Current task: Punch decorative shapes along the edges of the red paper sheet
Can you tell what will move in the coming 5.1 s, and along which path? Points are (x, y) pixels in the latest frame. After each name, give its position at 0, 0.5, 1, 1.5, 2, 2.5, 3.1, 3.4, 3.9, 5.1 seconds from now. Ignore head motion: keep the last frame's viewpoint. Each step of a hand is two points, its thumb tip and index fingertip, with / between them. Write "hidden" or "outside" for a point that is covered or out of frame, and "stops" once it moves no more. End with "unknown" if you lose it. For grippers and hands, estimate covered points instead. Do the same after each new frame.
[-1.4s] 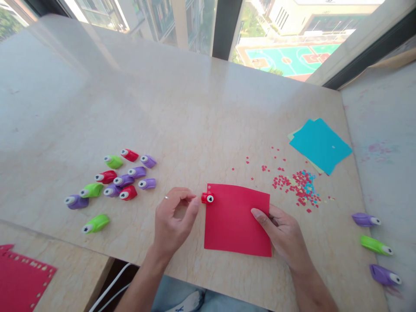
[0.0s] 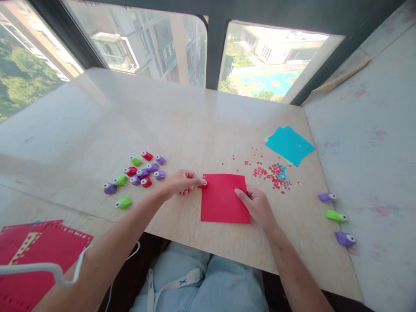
red craft punch: (202, 183) (202, 182) (202, 183) (202, 183) (201, 183) (201, 184) (197, 180) (184, 177) (183, 190) (308, 221)
left hand: (207, 182)/(194, 186) (208, 183)/(194, 186) (209, 183)/(194, 183) (208, 183)/(196, 184) (209, 183)/(196, 185) (205, 186)/(199, 181) (201, 186)/(199, 181) (189, 180)/(186, 178) (188, 192)/(185, 190) (315, 230)/(309, 226)
right hand: (236, 190)/(234, 193) (236, 189)/(234, 194) (236, 189)/(234, 193) (236, 189)/(235, 195) (236, 190)/(234, 194) (238, 189)/(234, 191) (243, 190)/(239, 189) (244, 190)/(240, 189) (242, 190)/(244, 198) (241, 190)/(243, 197)

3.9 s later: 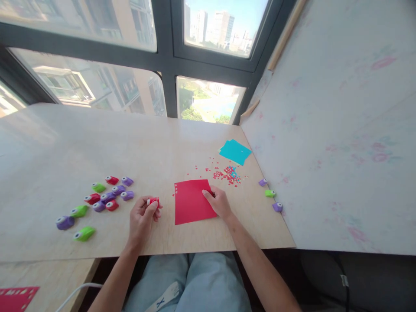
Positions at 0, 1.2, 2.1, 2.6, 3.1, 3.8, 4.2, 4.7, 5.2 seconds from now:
red paper sheet: (194, 201) (194, 202) (196, 198) (199, 199) (200, 199) (195, 203) (213, 189) (199, 204) (196, 200)
red craft punch: (153, 203) (255, 204) (263, 197) stops
red craft punch: (112, 205) (112, 205) (112, 205) (112, 205) (112, 205) (133, 216) (135, 216) (163, 208) (168, 199)
left hand: (157, 201)/(155, 202) (258, 207)/(256, 206) (262, 200)/(261, 197) (123, 208)/(124, 204) (114, 216)/(114, 204) (138, 218)/(134, 214) (139, 217)/(135, 218) (168, 209)/(167, 204) (167, 203)/(173, 196)
right hand: (204, 191)/(208, 197) (204, 191)/(207, 197) (208, 189)/(206, 192) (208, 190)/(207, 190) (207, 191)/(208, 190) (203, 192)/(205, 196) (222, 184)/(224, 187) (206, 193)/(206, 195) (201, 187)/(198, 188)

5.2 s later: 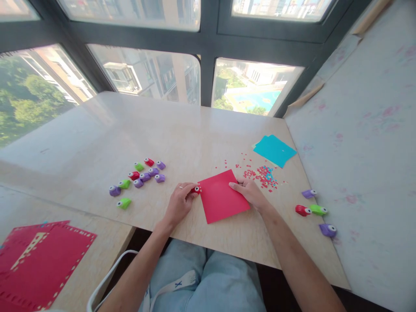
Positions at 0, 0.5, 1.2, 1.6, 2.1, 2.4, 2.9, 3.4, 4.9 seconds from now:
right hand: (230, 184)/(226, 184) (229, 180)/(230, 187) (228, 184)/(227, 189) (228, 183)/(228, 189) (228, 188)/(227, 193) (229, 189)/(228, 193) (230, 186)/(227, 188) (230, 185)/(227, 188) (227, 187)/(227, 193)

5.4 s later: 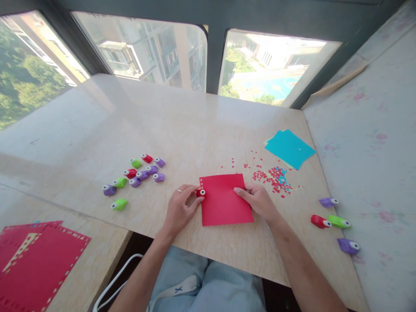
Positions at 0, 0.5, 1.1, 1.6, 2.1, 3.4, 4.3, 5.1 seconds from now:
left hand: (201, 196)/(201, 190) (201, 197)/(200, 188) (201, 196)/(201, 191) (201, 196)/(197, 186) (196, 182)/(183, 193) (207, 190)/(191, 196) (207, 191)/(193, 194) (208, 192)/(195, 195)

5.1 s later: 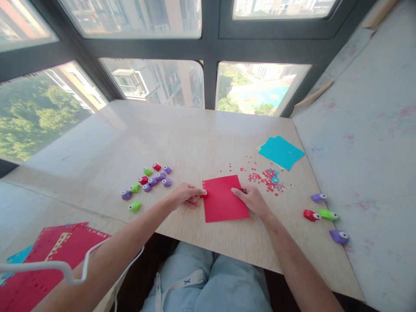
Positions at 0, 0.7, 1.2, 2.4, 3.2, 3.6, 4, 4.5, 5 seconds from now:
red paper sheet: (224, 198) (225, 202) (222, 206) (222, 206) (209, 197) (213, 204) (237, 199) (248, 208) (239, 208)
red craft punch: (203, 193) (203, 194) (202, 193) (198, 194) (187, 188) (193, 191) stops
left hand: (209, 192)/(198, 196) (206, 191)/(197, 195) (206, 198)/(204, 193) (201, 198)/(199, 195) (187, 193)/(189, 188) (193, 195)/(195, 190) (192, 195)/(193, 189) (194, 194)/(194, 190) (203, 198)/(202, 195)
right hand: (232, 189)/(234, 195) (239, 193)/(237, 188) (285, 217)/(276, 210) (260, 195)/(257, 192) (217, 191)/(219, 177) (217, 188)/(218, 176) (242, 181)/(241, 176) (243, 184)/(241, 178) (242, 183)/(238, 177)

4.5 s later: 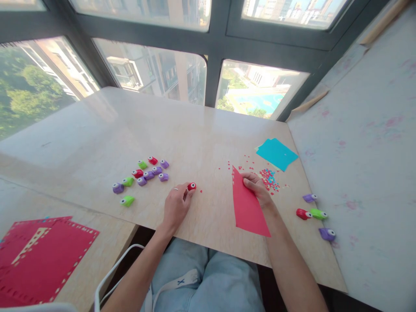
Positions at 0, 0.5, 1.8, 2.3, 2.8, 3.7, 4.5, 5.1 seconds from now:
red paper sheet: (248, 205) (239, 204) (245, 199) (239, 203) (233, 207) (227, 204) (225, 199) (225, 197)
red craft punch: (191, 186) (191, 185) (191, 185) (191, 185) (191, 185) (191, 184) (287, 207) (303, 225)
left hand: (192, 190)/(191, 186) (201, 195)/(199, 191) (203, 184)/(202, 186) (256, 169)/(254, 172) (260, 175)/(263, 169) (196, 186)/(189, 179) (279, 209)/(286, 200) (299, 222)/(301, 224)

